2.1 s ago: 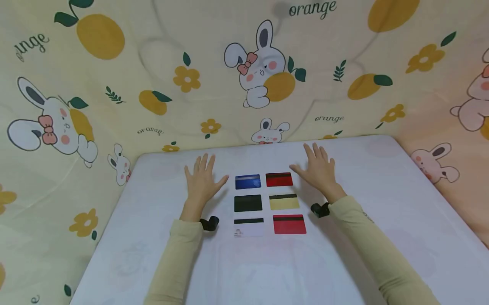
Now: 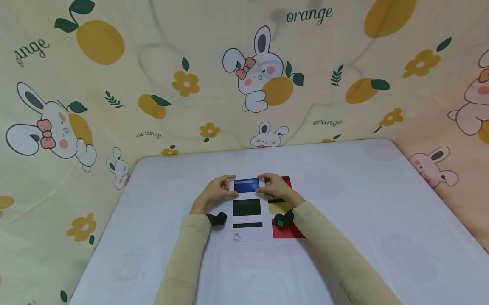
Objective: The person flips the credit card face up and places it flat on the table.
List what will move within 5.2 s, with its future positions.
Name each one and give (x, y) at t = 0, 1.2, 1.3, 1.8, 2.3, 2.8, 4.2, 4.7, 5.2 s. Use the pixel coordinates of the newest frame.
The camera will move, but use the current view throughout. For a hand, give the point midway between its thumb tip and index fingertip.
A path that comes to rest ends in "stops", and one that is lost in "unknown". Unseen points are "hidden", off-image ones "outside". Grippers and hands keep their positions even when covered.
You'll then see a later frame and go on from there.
left hand: (241, 185) (242, 186) (241, 186) (242, 186) (242, 186) (244, 185) (245, 181) (252, 182) (256, 183)

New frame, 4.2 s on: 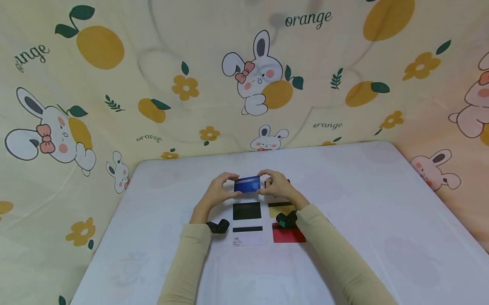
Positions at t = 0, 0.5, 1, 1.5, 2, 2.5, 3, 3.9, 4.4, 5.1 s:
left hand: (245, 184) (252, 185) (256, 186) (256, 186) (255, 184) (256, 183) (258, 181) (259, 178) (257, 176) (253, 174)
right hand: (262, 184) (260, 185) (259, 187) (258, 186) (258, 186) (257, 185) (254, 188) (250, 190) stops

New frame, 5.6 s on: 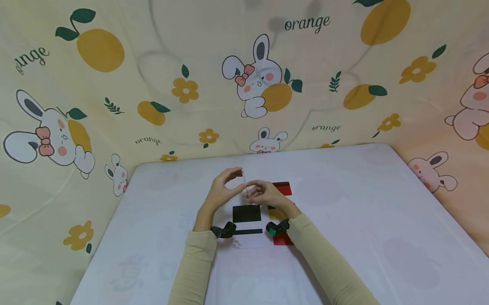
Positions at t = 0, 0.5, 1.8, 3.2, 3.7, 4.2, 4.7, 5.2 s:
left hand: (249, 177) (246, 177) (238, 181) (238, 189) stops

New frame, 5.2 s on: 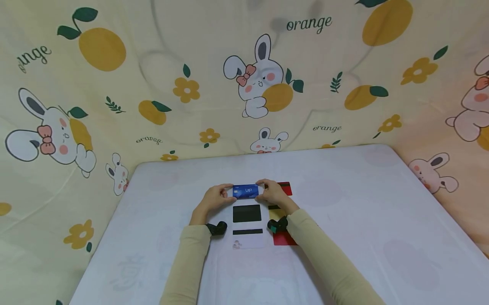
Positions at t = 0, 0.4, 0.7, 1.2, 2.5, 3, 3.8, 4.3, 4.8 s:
left hand: (239, 192) (239, 193) (239, 193) (239, 192) (242, 209) (241, 213) stops
right hand: (261, 191) (260, 191) (260, 190) (261, 190) (264, 210) (263, 212) stops

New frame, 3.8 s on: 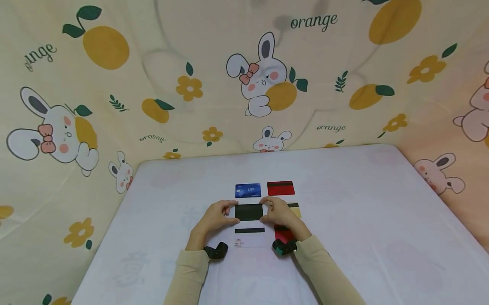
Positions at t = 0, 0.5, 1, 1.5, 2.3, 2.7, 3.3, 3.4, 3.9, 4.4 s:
left hand: (244, 213) (244, 212) (243, 214) (242, 212) (244, 210) (247, 207) (253, 207) stops
right hand: (264, 212) (264, 213) (263, 211) (262, 208) (261, 203) (260, 205) (258, 206) stops

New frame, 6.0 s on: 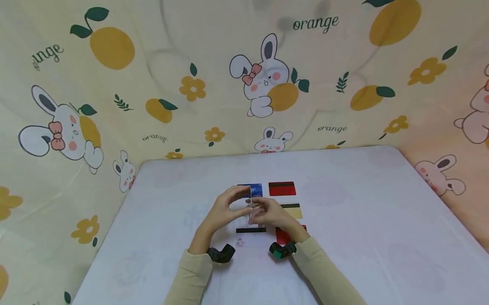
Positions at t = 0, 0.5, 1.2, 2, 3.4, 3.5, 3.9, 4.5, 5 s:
left hand: (255, 199) (254, 196) (251, 195) (247, 195) (242, 200) (241, 201) (240, 203) (242, 207) (243, 209)
right hand: (253, 210) (253, 210) (255, 208) (259, 206) (265, 206) stops

